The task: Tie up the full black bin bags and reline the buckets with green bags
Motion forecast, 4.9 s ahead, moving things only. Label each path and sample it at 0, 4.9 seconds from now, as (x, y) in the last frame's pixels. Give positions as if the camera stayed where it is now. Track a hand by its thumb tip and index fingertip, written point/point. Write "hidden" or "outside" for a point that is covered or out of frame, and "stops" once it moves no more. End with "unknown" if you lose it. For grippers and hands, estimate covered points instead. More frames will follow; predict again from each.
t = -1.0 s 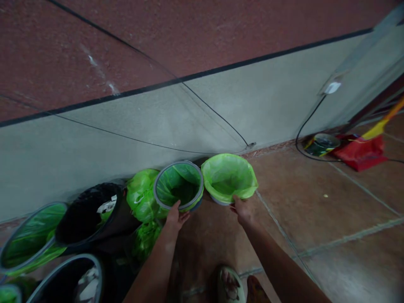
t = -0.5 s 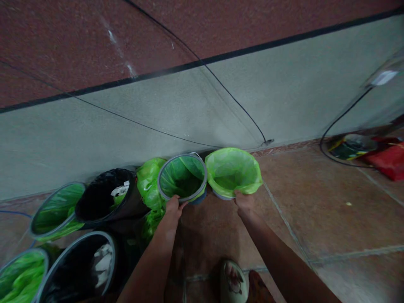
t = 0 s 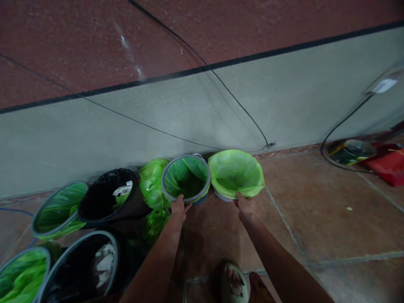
blue bucket with green liner and grey rim: (186, 180) (160, 200)
pale bucket with light green liner: (235, 176) (188, 204)
dark blue bucket: (85, 270) outside
black bin bag with red drawstring: (82, 269) outside
grey bucket rim ring: (79, 271) outside
left hand: (183, 194)/(183, 195) (39, 299)/(41, 291)

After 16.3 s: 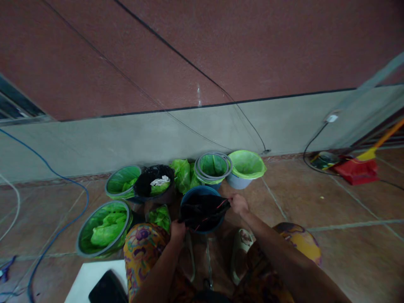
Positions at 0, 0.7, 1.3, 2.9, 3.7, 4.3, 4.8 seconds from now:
black bin bag with red drawstring: (203, 212) (207, 204) (209, 202) (208, 198) (205, 206) stops
left hand: (186, 220)/(186, 223) (194, 192)/(195, 191) (210, 181)/(211, 176) unknown
right hand: (232, 201)/(228, 204) (218, 182)/(218, 183) (207, 192)/(204, 183) (213, 175)/(212, 175) (212, 191)/(213, 192) (218, 200)/(217, 201) (209, 199)/(210, 200)

